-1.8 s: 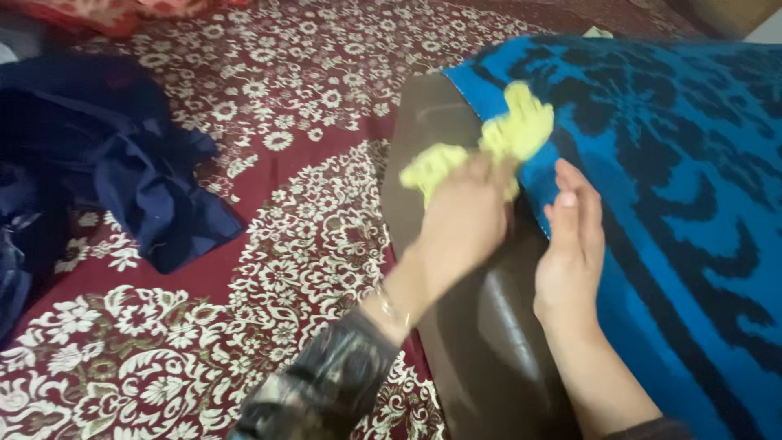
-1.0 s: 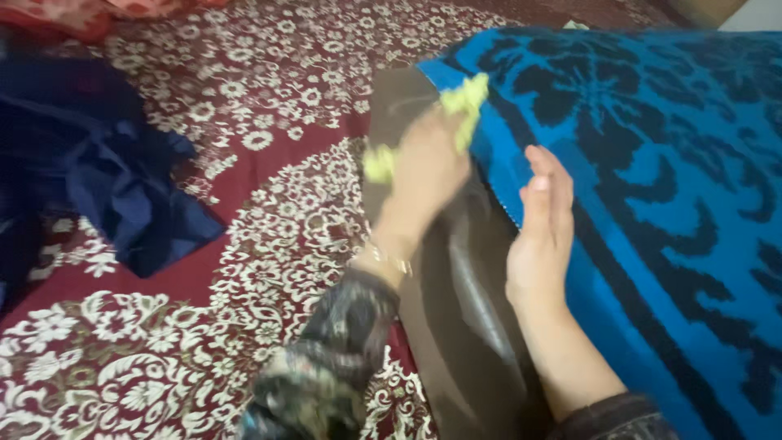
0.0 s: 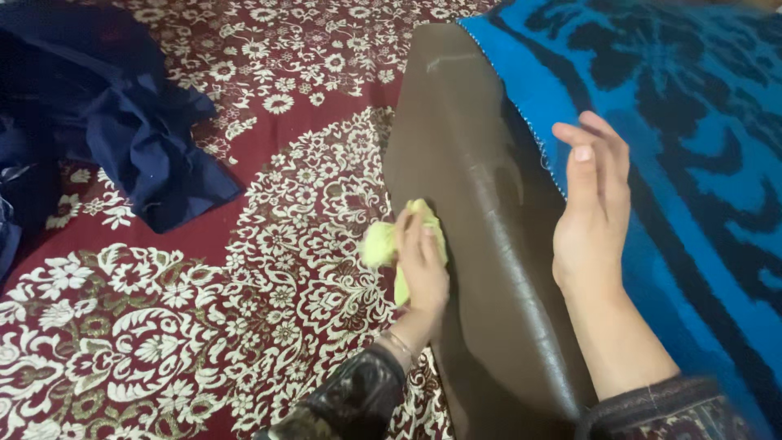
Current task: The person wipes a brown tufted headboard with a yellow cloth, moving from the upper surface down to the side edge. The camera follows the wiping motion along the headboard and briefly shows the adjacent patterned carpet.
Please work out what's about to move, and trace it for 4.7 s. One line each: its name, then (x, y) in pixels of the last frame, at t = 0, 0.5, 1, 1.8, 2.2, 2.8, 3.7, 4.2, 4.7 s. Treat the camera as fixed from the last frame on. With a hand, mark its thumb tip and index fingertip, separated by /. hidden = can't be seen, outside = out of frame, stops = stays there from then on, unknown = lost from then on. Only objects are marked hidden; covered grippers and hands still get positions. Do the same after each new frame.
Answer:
yellow cloth: (393, 244) (430, 284) (414, 239) (408, 145) (385, 112) (392, 243) (524, 357) (491, 395) (430, 404)
left hand: (432, 236)/(429, 213) (428, 270)/(422, 257) (421, 229)/(409, 217) (412, 157)/(402, 142) (387, 111)/(386, 89) (419, 266)/(410, 260) (514, 392)/(503, 343) (502, 402)/(476, 359) (464, 403)/(449, 371)
right hand: (583, 149)/(553, 137) (569, 138)/(541, 131) (551, 141)/(533, 131) (539, 147)/(526, 134) (530, 147)/(519, 135) (534, 150)/(525, 139) (562, 177)/(546, 169) (577, 325)/(561, 296) (570, 287)/(558, 262)

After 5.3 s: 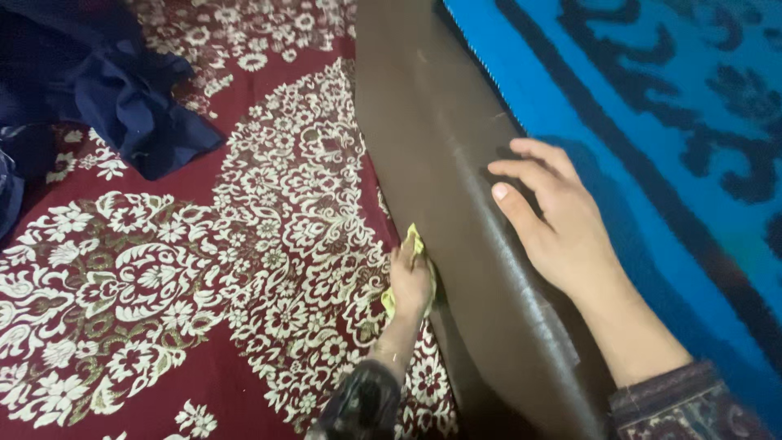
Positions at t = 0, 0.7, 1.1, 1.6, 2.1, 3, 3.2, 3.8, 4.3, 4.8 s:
yellow cloth: (412, 254) (460, 256) (435, 319) (424, 240) (463, 226) (485, 216) (559, 216) (559, 233) (562, 279) outside
left hand: (413, 252)/(412, 224) (474, 271)/(462, 233) (456, 311)/(441, 285) (451, 241)/(439, 213) (481, 245)/(474, 210) (484, 209)/(477, 171) (523, 193)/(552, 147) (565, 78)/(541, 95) (579, 130)/(594, 120) (587, 138)/(591, 132)
right hand: (502, 189)/(499, 168) (503, 191)/(500, 169) (506, 187)/(504, 167) (512, 184)/(506, 166) (514, 183)/(507, 166) (523, 213)/(514, 170) (560, 260)/(581, 164) (564, 270)/(589, 213) (569, 213)/(607, 191) outside

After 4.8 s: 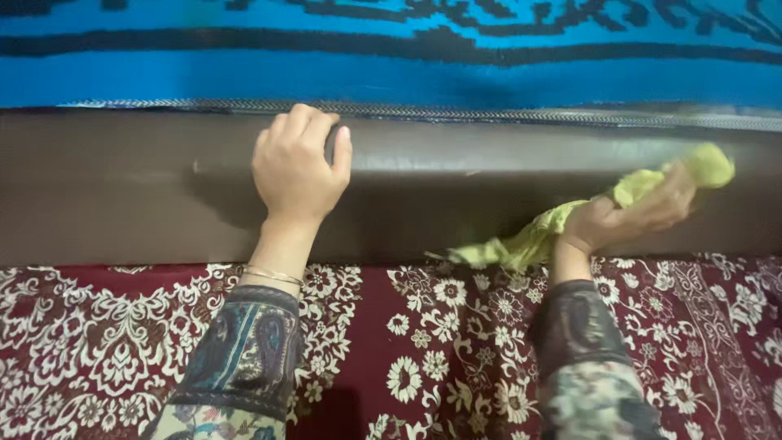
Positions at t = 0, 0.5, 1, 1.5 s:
yellow cloth: (617, 198) (436, 239) (635, 239) outside
left hand: (346, 128)/(339, 121) (376, 140)/(366, 140) (608, 220)/(652, 149) (624, 229)/(659, 151)
right hand: (619, 187)/(655, 168) (491, 233)/(477, 226) (644, 232)/(648, 225) (686, 184)/(707, 166)

